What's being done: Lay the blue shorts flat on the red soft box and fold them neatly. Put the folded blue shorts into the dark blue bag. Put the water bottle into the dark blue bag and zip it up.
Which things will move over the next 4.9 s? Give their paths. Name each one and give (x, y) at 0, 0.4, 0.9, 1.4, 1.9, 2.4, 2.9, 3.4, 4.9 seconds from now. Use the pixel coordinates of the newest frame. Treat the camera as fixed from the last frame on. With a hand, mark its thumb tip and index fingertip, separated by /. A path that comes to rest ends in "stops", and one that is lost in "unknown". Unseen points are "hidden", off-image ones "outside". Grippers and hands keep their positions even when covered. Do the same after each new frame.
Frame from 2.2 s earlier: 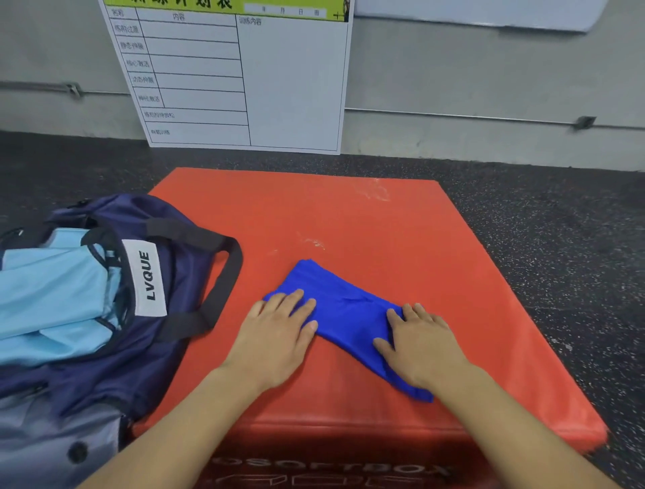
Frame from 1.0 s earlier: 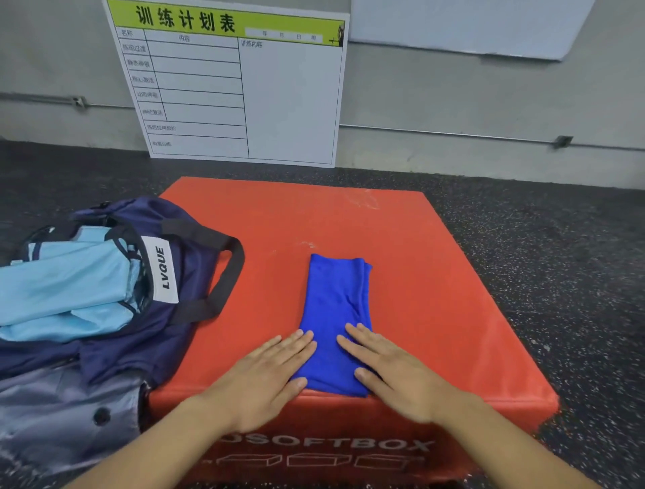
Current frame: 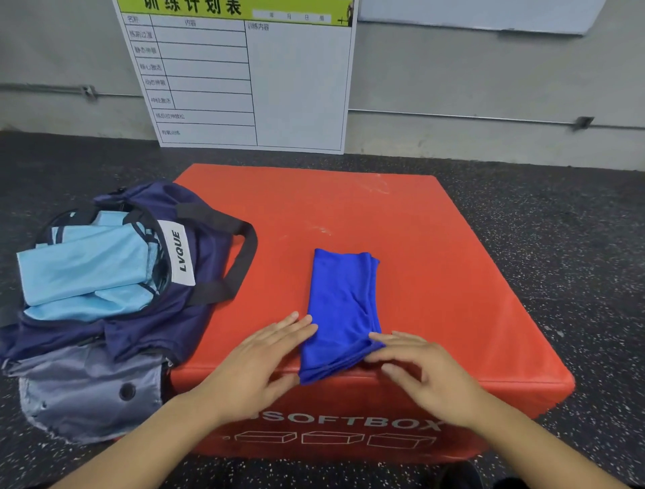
royal blue shorts: (343, 313) (350, 297) (346, 299) (338, 288) (195, 247) (90, 233) (97, 242) (71, 231) (71, 231)
left hand: (303, 373)/(316, 322) (325, 299)/(324, 267) (325, 297)/(331, 283) (317, 296)/(321, 269) (177, 265)/(175, 224) (67, 235)/(82, 212) (82, 245)/(95, 224) (94, 211)/(104, 184) outside
right hand: (381, 365)/(365, 356) (378, 293)/(373, 273) (367, 283)/(364, 275) (357, 299)/(350, 268) (229, 266)/(225, 218) (116, 228)/(124, 206) (113, 243)/(130, 233) (134, 229)/(135, 187) outside

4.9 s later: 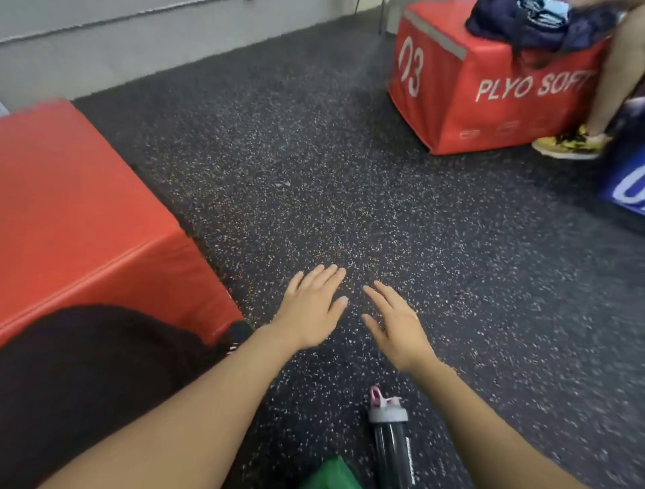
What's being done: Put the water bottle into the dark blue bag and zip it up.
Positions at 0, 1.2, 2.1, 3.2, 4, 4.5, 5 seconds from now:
water bottle with grey and pink lid: (391, 444) (392, 445) (220, 230) hidden outside outside outside
left hand: (344, 293)/(343, 264) (356, 360)/(353, 333) (235, 237)/(217, 193) outside outside outside outside
right hand: (365, 313)/(368, 286) (382, 430)/(382, 397) (269, 216)/(277, 182) outside outside outside outside

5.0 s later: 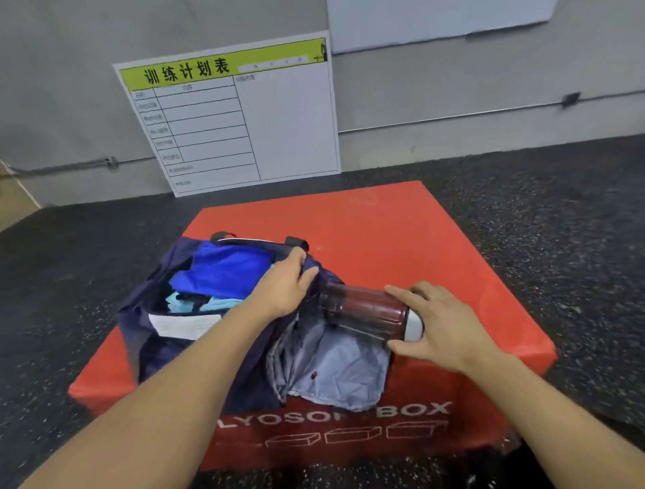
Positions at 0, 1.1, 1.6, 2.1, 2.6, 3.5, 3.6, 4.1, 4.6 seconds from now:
dark blue duffel bag: (222, 318) (234, 323) (238, 317) (229, 319) (231, 322) (232, 309) (232, 310) (228, 309) (222, 323)
water bottle with grey and pink lid: (369, 312) (370, 320) (349, 316) (318, 300) (326, 302) (313, 296) (315, 297) (320, 292) hidden
left hand: (315, 269)/(300, 270) (302, 285)/(325, 276) (281, 266)/(307, 252) (291, 270)/(314, 264) (299, 282)/(319, 272) (303, 271)/(327, 258) (305, 272)/(328, 260) (319, 281)/(319, 251) (249, 318)/(255, 294)
right hand: (391, 344)/(389, 289) (389, 346)/(386, 291) (371, 334)/(358, 286) (323, 322)/(329, 272) (343, 332)/(347, 279) (326, 304)/(323, 281) (324, 300)/(319, 283) (323, 288)/(319, 275) (276, 307)/(267, 296)

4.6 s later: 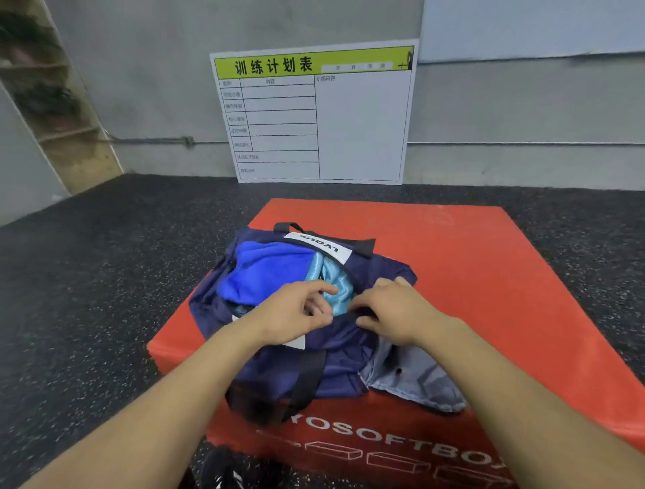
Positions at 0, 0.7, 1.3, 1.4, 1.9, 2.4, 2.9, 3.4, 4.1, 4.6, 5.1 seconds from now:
dark blue duffel bag: (300, 318) (297, 313) (326, 311) (319, 313) (318, 320) (315, 321) (313, 324) (318, 321) (323, 322) (319, 320) (324, 293)
left hand: (329, 319)/(337, 296) (277, 287)/(264, 296) (262, 271)/(264, 274) (258, 273)/(260, 275) (246, 281)/(241, 262) (242, 286)/(237, 280) (231, 290)/(230, 277) (225, 288)/(224, 280) (283, 272)/(286, 274) (361, 343)/(361, 290) (328, 287)/(340, 268)
right hand: (355, 314)/(344, 300) (365, 287)/(365, 287) (425, 271)/(433, 278) (389, 264)/(395, 269) (256, 285)/(257, 271) (233, 283)/(234, 282) (218, 288)/(212, 288) (263, 276)/(257, 281) (396, 266)/(391, 271) (421, 277)/(411, 256) (410, 296)/(410, 288)

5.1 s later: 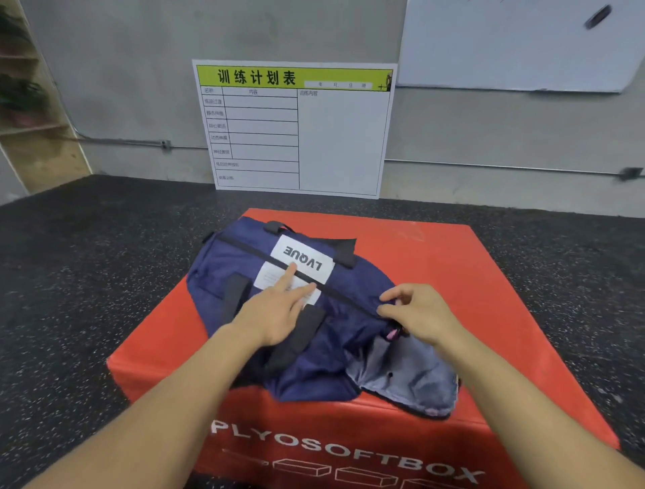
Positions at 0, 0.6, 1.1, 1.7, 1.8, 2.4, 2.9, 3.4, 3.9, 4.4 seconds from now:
dark blue duffel bag: (297, 308) (297, 303) (309, 303) (318, 302) stops
left hand: (302, 301)/(314, 282) (367, 341)/(362, 300) (357, 298)/(372, 296) (376, 300)/(359, 283) (366, 312)/(364, 283) (341, 298)/(344, 292) (359, 310)/(350, 304) (371, 315)/(377, 308) (339, 310)/(365, 304) (339, 308)/(364, 300)
right hand: (381, 312)/(381, 303) (397, 349)/(381, 335) (410, 374)/(398, 365) (379, 336)/(371, 318) (374, 326)/(373, 315) (371, 313)/(370, 306) (368, 316)/(366, 312) (379, 321)/(391, 315) (378, 344)/(392, 341) (389, 339)/(389, 331)

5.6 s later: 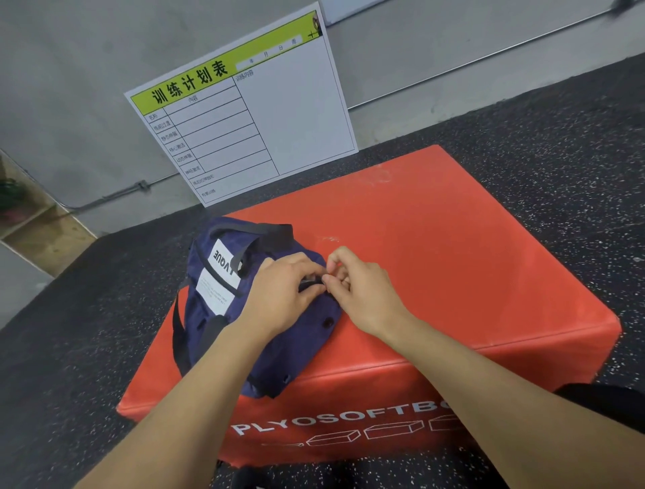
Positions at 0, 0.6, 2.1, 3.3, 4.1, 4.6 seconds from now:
dark blue duffel bag: (257, 297) (258, 300) (238, 310) (237, 310) (241, 306) (232, 313)
left hand: (323, 284)/(326, 279) (321, 285)/(323, 279) (281, 318)/(284, 314) (306, 316)/(292, 301) (264, 334)/(266, 335) (257, 353)/(261, 352)
right hand: (327, 276)/(331, 273) (323, 296)/(320, 286) (306, 308)/(301, 300) (315, 298)/(308, 293) (320, 288)/(313, 285) (279, 324)/(270, 322)

